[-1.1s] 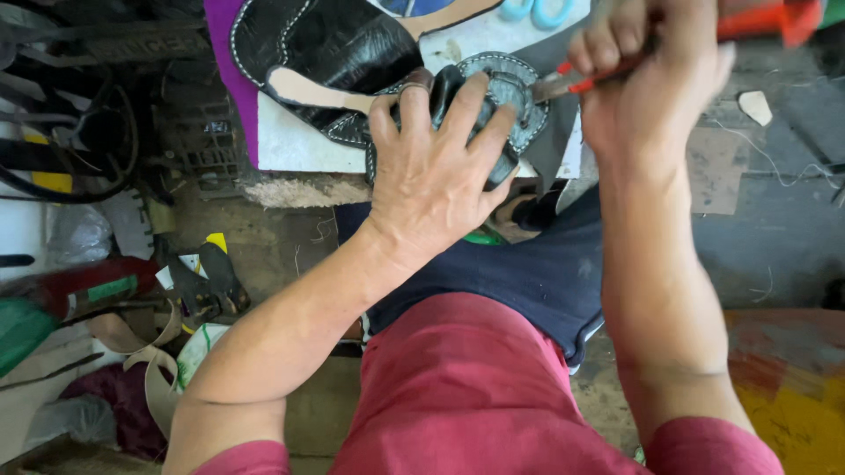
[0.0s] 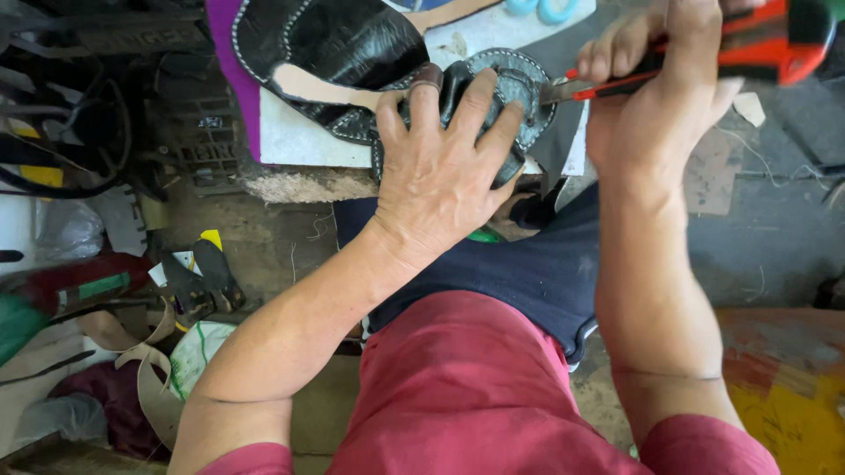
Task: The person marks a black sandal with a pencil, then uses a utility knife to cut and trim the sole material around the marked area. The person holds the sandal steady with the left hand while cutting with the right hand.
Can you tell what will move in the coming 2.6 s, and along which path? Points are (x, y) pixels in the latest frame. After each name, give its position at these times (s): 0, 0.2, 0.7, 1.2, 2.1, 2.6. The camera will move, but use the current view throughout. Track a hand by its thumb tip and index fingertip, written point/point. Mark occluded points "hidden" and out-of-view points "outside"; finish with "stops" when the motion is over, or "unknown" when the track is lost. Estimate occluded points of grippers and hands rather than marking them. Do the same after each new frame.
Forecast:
red and black utility knife: (693, 61) (654, 43) (689, 62) (683, 111) (681, 104) (697, 43)
black stitched leather sandal: (392, 77) (396, 77) (397, 78) (394, 89) (390, 87) (393, 102)
left hand: (529, 166)/(514, 100) (519, 163)/(516, 107) (523, 164)/(516, 104) (517, 189)/(511, 105) (512, 190)/(516, 102) (519, 193)/(523, 105)
right hand: outside/(667, 52) outside/(674, 30) outside/(663, 58) (714, 52)/(717, 36) (683, 40)/(655, 76) outside/(690, 52)

